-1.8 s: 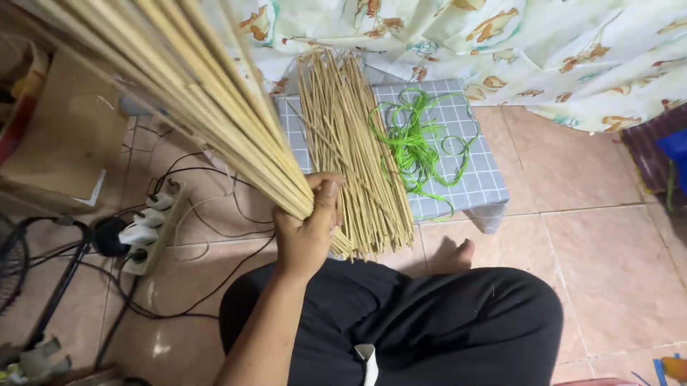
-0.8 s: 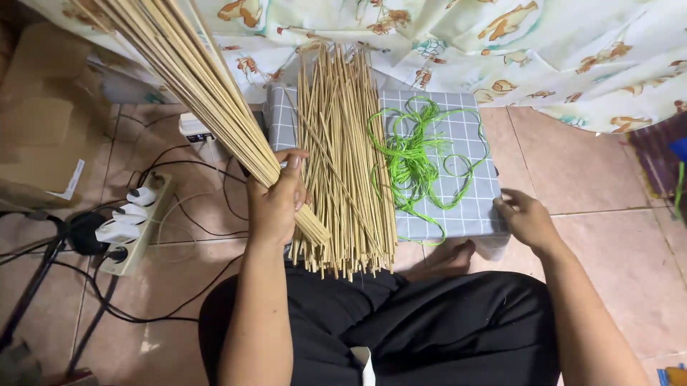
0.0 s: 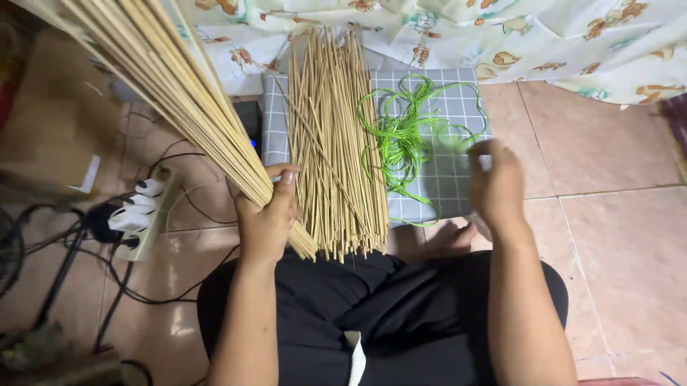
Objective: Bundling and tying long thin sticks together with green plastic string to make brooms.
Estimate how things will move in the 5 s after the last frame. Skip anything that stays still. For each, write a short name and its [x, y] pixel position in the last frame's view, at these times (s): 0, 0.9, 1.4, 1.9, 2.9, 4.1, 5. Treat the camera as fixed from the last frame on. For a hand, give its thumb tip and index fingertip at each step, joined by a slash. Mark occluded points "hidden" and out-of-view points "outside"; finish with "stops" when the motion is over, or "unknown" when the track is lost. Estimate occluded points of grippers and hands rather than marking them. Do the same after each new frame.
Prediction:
bundle of long thin sticks: [193, 107] [295, 106] [131, 115] [143, 114] [89, 110] [281, 108] [200, 214]
green plastic string: [451, 142] [391, 205] [344, 202] [362, 185] [312, 167] [396, 197] [342, 170]
loose green plastic strand: hidden hidden hidden hidden [630, 188] [574, 253] [574, 253]
left hand: [290, 174]/[299, 169] [362, 184]/[362, 187] [263, 192]/[268, 197] [253, 179]/[258, 192] [210, 160]/[214, 162] [373, 194]/[380, 219] [343, 234]/[339, 229]
right hand: [474, 159]/[470, 156] [422, 238]/[432, 195] [462, 220]/[456, 213] [505, 187]/[501, 184] outside [358, 267]/[359, 259] [394, 260]/[391, 238]

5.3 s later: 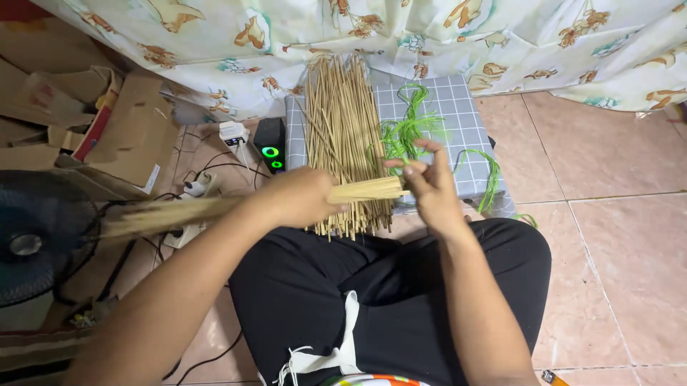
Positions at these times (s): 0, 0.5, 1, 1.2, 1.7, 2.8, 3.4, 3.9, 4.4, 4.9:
bundle of long thin sticks: [252, 206] [272, 211] [238, 209] [218, 202] [197, 191] [297, 223] [299, 210] [276, 179] [261, 166] [289, 202]
green plastic string: [339, 158] [343, 164] [347, 170] [354, 179] [349, 168] [341, 174] [353, 191] [329, 176] [315, 157] [349, 186]
left hand: [339, 210]/[332, 199] [348, 213]/[343, 196] [338, 213]/[330, 212] [331, 205]/[324, 206] [329, 197]/[329, 204] [356, 228]/[351, 206] [358, 189]/[343, 182] [322, 167]/[333, 158] [300, 164]/[300, 147] [339, 179]/[327, 179]
right hand: [410, 167]/[415, 140] [409, 168]/[407, 153] [431, 158]/[381, 160] [372, 217]/[374, 182] [357, 227]/[365, 202] [382, 187]/[381, 181] [361, 191]/[352, 188] [360, 217]/[346, 219] [372, 228]/[367, 235] [343, 218]/[345, 180]

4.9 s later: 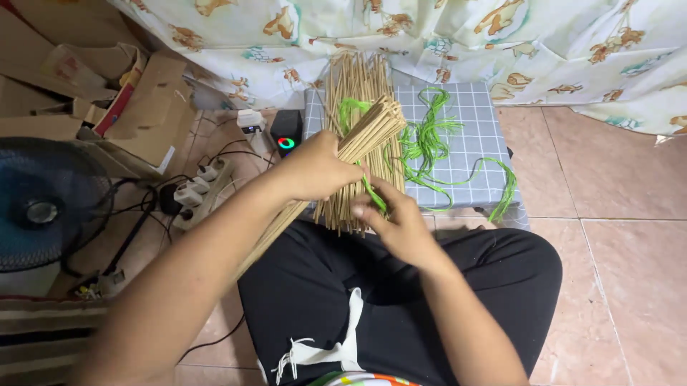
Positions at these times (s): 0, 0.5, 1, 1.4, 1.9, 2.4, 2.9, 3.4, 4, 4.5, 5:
bundle of long thin sticks: [306, 195] [310, 232] [274, 182] [234, 198] [244, 206] [258, 210] [265, 221] [239, 208] [240, 213] [226, 229] [307, 280]
green plastic string: [367, 184] [340, 184] [348, 170] [397, 215] [397, 236] [403, 236] [399, 227] [386, 220] [393, 257] [381, 236] [401, 228]
left hand: [359, 176]/[345, 175] [356, 235]/[358, 222] [335, 169]/[328, 163] [363, 198]/[360, 201] [365, 214]/[363, 226] [372, 224]/[366, 235] [372, 221]/[368, 222] [362, 213]/[359, 216] [366, 237]/[365, 248] [354, 221]/[355, 223] [381, 234]/[381, 221]
right hand: [358, 215]/[363, 178] [389, 188]/[382, 189] [389, 221]/[386, 219] [394, 160]/[393, 156] [402, 202]/[398, 203] [395, 228]/[394, 232] [401, 256]/[411, 261] [401, 290]/[398, 293] [421, 245]/[424, 252] [408, 243]/[417, 256] [435, 248]/[428, 242]

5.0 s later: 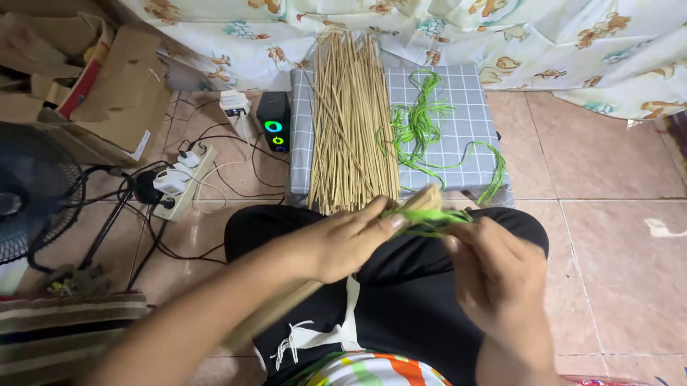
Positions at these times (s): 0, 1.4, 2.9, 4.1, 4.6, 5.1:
bundle of long thin sticks: [317, 273] [354, 267] [352, 268] stops
green plastic string: [413, 218] [387, 187] [394, 196] [388, 195] [382, 187] [384, 195]
left hand: [395, 224]/[388, 210] [368, 174]/[378, 191] [387, 165]/[393, 182] [378, 194]/[388, 197] [380, 188]/[384, 190] [377, 180]/[379, 184]
right hand: [450, 236]/[445, 231] [409, 170]/[402, 179] [387, 190]/[377, 188] [397, 194]/[420, 159] [384, 189]/[384, 184] [408, 201]/[412, 220]

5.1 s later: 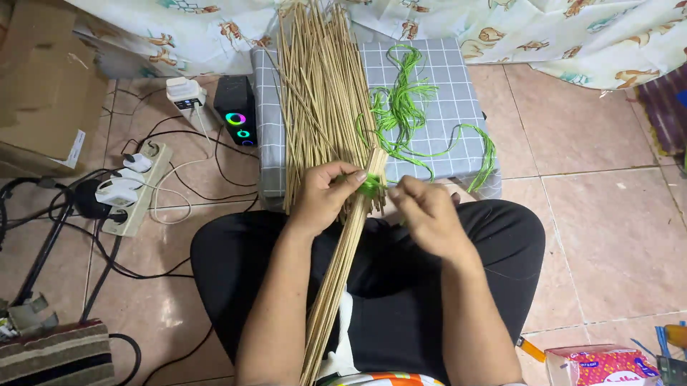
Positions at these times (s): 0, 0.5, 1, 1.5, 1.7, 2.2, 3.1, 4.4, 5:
bundle of long thin sticks: [337, 277] [337, 277] [364, 252] [519, 131] [497, 103] [453, 85] [441, 88] stops
green plastic string: [369, 187] [365, 186] [495, 147] [544, 247] [523, 211] [470, 147] [451, 150] stops
loose green plastic strand: [489, 146] [489, 146] [489, 146] [489, 146] [489, 146] [487, 131] [485, 116] [487, 112] hidden
left hand: [360, 172]/[364, 175] [344, 157]/[350, 152] [299, 149]/[296, 123] [250, 170]/[246, 162] [249, 172]/[247, 165] [277, 177]/[259, 168] [260, 175]/[245, 165] [270, 175]/[254, 166] [263, 135]/[249, 130]
right hand: [397, 194]/[403, 214] [410, 187]/[411, 185] [455, 181]/[450, 167] [530, 195]/[541, 164] [502, 147]/[507, 121] [490, 127]/[494, 121] [483, 131]/[490, 92] [491, 137]/[521, 114] [469, 189]/[466, 170]

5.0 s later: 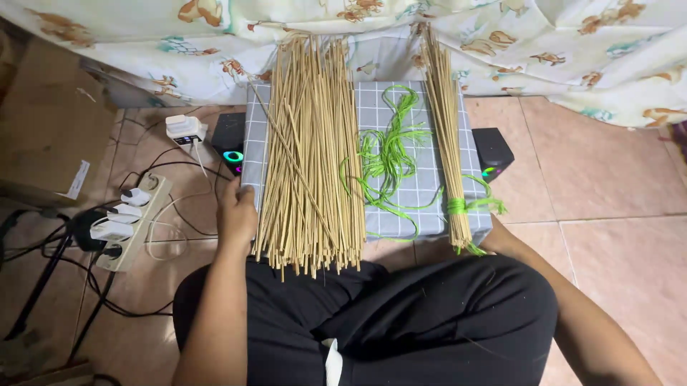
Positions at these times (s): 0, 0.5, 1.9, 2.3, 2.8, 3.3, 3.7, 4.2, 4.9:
left hand: [251, 187]/[240, 179] [248, 189]/[238, 182] [253, 197]/[229, 175] [262, 197]/[242, 176] [266, 200]/[246, 180] [303, 208]/[296, 192] [329, 217]/[334, 200] [366, 223]/[367, 210] [341, 204]/[341, 192]
right hand: [477, 236]/[475, 214] [469, 227]/[472, 203] [405, 248]/[414, 240] [379, 237]/[399, 225] [396, 242]/[409, 225] [371, 257]/[377, 251] [369, 215]/[370, 199] [407, 196]/[407, 195] [394, 204]/[400, 184]

